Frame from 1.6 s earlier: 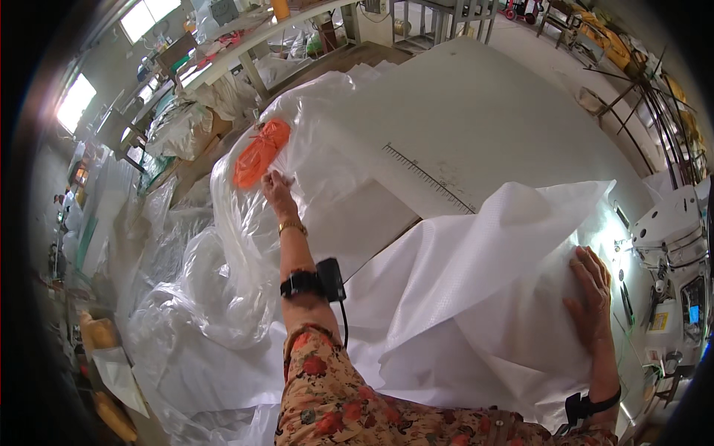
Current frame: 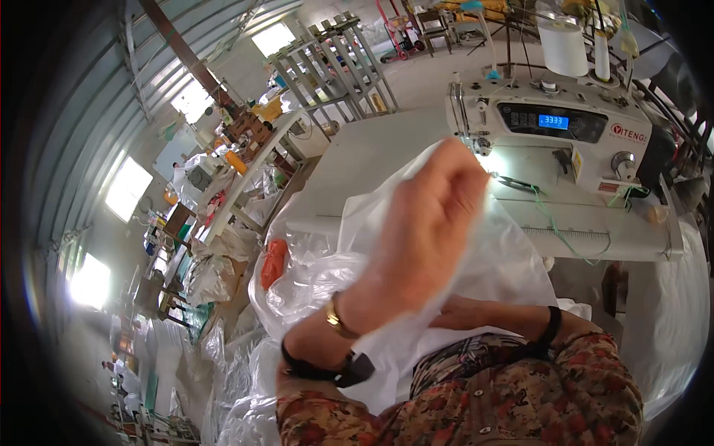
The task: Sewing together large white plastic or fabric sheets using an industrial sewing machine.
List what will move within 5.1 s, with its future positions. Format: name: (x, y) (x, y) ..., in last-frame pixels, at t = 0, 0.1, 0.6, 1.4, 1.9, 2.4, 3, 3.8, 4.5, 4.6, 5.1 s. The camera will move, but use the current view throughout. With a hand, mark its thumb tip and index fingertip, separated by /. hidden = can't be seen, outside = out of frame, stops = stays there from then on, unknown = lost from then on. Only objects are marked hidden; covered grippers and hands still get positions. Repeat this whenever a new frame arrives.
clear plastic sheet: (346, 273) (375, 275) (399, 272) (336, 336) (352, 346) (417, 284) (422, 279) (423, 263) (421, 275) (423, 276) (423, 261)
left hand: (479, 181)/(471, 195) (396, 97)/(394, 116) (475, 90)/(455, 104) (365, 178)/(368, 181) (348, 177)/(348, 183) (401, 175)/(398, 159) (439, 218)/(439, 202) (409, 215)/(415, 206) (409, 162)/(400, 180) (412, 161)/(404, 178) (433, 169)/(421, 174)
right hand: (414, 319)/(403, 316) (458, 346)/(448, 353) (391, 319)/(390, 322) (490, 269)/(479, 250) (522, 155)/(516, 168) (473, 184)/(475, 200) (471, 185)/(475, 205) (467, 186)/(469, 206) (452, 213)/(449, 200) (438, 220)/(430, 203) (458, 187)/(454, 179)

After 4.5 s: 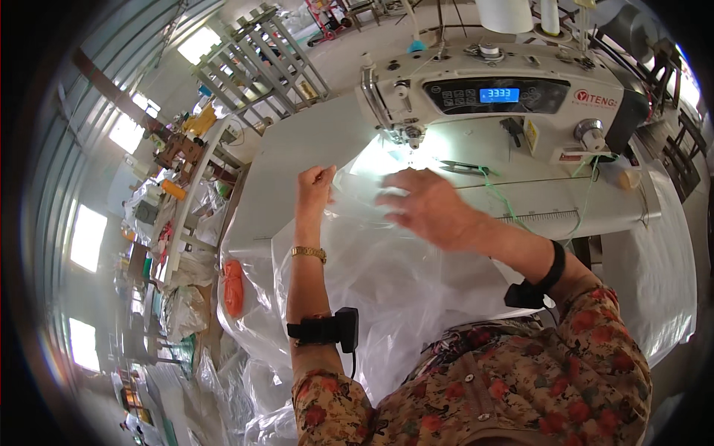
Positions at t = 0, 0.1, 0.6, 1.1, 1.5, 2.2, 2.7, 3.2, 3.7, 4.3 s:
clear plastic sheet: (374, 284) (376, 284) (372, 269) (377, 258) (378, 257) (397, 276) (404, 273) (408, 271) (414, 270) (415, 277)
white woven sheet: (446, 284) (446, 284) (446, 284) (424, 260) (424, 258) (465, 310) stops
left hand: (335, 164)/(328, 186) (338, 162)/(332, 182) (364, 166)/(351, 173) (360, 157)/(359, 159) (349, 159)/(344, 166) (390, 172)/(380, 176) (400, 167)/(394, 165) (409, 166)/(404, 166) (409, 170)/(401, 165) (436, 169)/(408, 180)
right hand: (390, 220)/(384, 205) (377, 227)/(364, 210) (395, 180)/(390, 171) (403, 185)/(396, 166) (399, 193)/(385, 190) (435, 200)/(452, 182) (422, 200)/(438, 192) (433, 154)/(435, 161) (445, 155)/(450, 162) (449, 158)/(453, 148)

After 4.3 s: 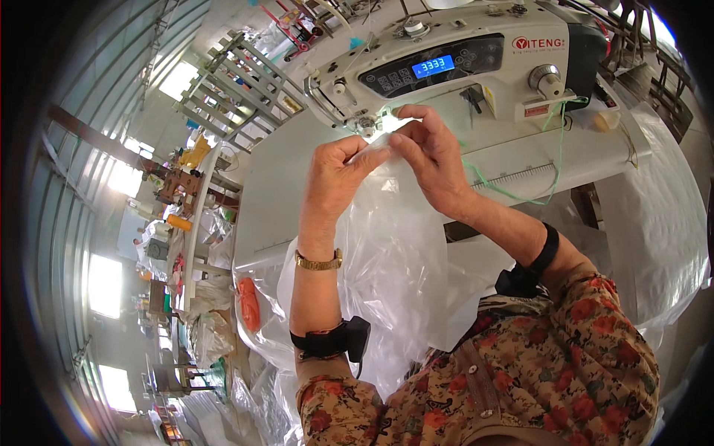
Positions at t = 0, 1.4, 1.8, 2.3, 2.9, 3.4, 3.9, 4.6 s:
clear plastic sheet: (385, 256) (387, 260) (396, 248) (387, 261) (380, 254) (378, 253) (370, 248) (386, 249)
white woven sheet: (441, 284) (424, 272) (427, 258) (425, 275) (417, 268) (417, 265) (427, 262) (433, 268)
left hand: (386, 151)/(364, 167) (382, 161)/(377, 163) (380, 159)/(373, 156) (396, 187)/(383, 164) (389, 183)/(379, 166) (378, 172)/(370, 163) (370, 169)/(367, 164) (370, 168)/(366, 158)
right hand: (393, 138)/(397, 127) (402, 164)/(404, 164) (394, 169)/(394, 165) (389, 173)/(392, 164) (389, 172)/(394, 169) (390, 171)/(391, 163) (500, 173)/(492, 161) (584, 370)/(581, 378)

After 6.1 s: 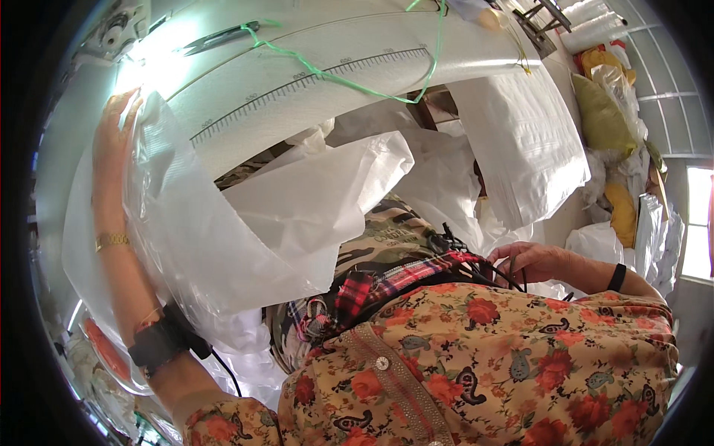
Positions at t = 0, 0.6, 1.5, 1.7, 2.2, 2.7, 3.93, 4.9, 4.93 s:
clear plastic sheet: (184, 223) (175, 227) (175, 280) (181, 307) (189, 316) (194, 310) (177, 326) (187, 313) (187, 313)
white woven sheet: (257, 234) (248, 226) (227, 262) stops
left hand: (129, 109)/(133, 91) (133, 115)/(128, 104) (256, 349)/(244, 355) (271, 355)/(246, 353) (233, 391)/(228, 393) (192, 383)/(190, 383) (233, 342)/(233, 337) stops
right hand: (510, 267)/(494, 268) (428, 244)/(435, 243) (261, 217)/(264, 170) (256, 311)/(276, 282) (277, 358)/(277, 364) (293, 368)/(295, 372) (276, 370)/(293, 360) (255, 343)/(268, 348) (254, 339)/(268, 344)

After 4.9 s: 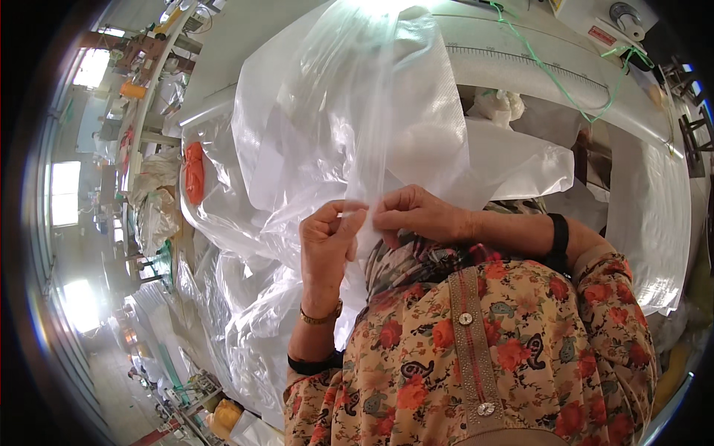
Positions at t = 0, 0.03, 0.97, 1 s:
white woven sheet: (418, 139) (418, 139) (425, 162) (426, 162)
left hand: (362, 211)/(366, 209) (357, 210)/(361, 210) (420, 218)/(417, 216) (421, 218)/(418, 215)
right hand: (376, 221)/(381, 234) (377, 219)/(382, 232) (443, 239)/(449, 234) (441, 252)/(447, 246)

